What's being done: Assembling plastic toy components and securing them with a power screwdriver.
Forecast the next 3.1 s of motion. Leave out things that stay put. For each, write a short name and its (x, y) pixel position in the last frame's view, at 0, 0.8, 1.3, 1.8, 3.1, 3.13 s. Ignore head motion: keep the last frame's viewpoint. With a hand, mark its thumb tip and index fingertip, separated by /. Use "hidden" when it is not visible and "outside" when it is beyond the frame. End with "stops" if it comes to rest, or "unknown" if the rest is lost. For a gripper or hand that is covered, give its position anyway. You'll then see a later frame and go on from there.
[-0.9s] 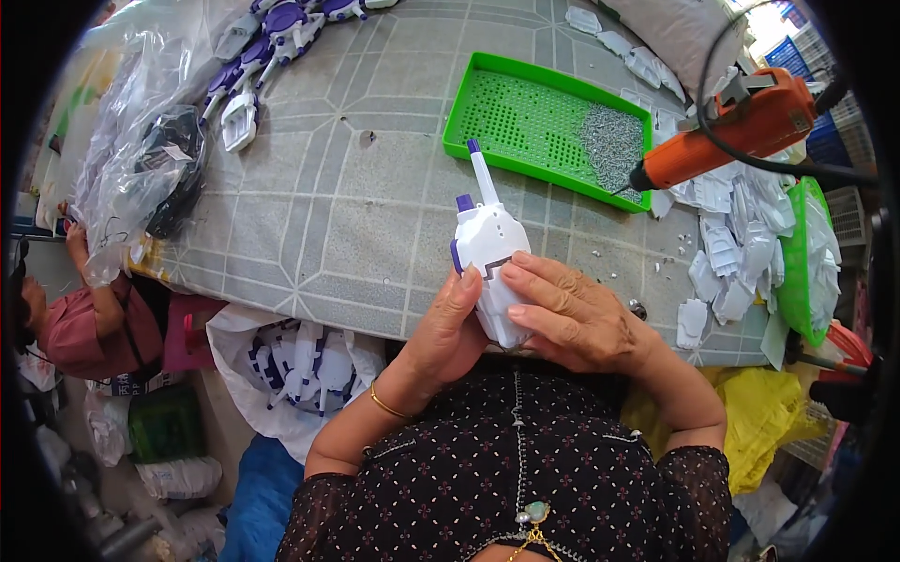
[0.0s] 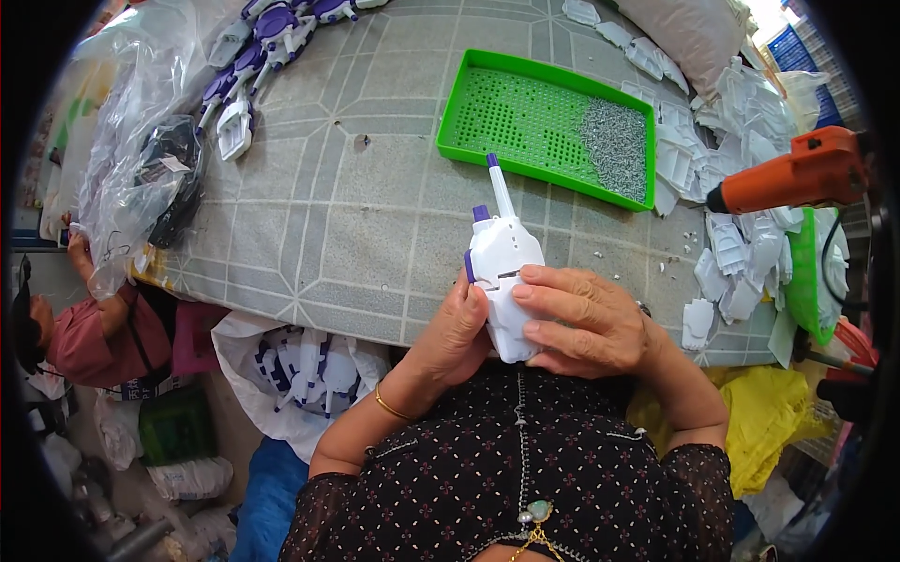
white and purple toy walkie-talkie: (505, 274) (506, 241) (519, 259) stops
orange power screwdriver: (795, 176) (795, 176) (795, 176) (795, 176) (640, 40) (639, 40)
left hand: (469, 284)/(513, 253) (501, 274)/(517, 260) (526, 295)/(525, 225) (535, 281)/(524, 221) stops
right hand: (534, 356)/(533, 326) (534, 311)/(539, 273) (569, 276)/(570, 234) (573, 288)/(576, 254) (559, 55)/(570, 59) (560, 55)/(571, 56)

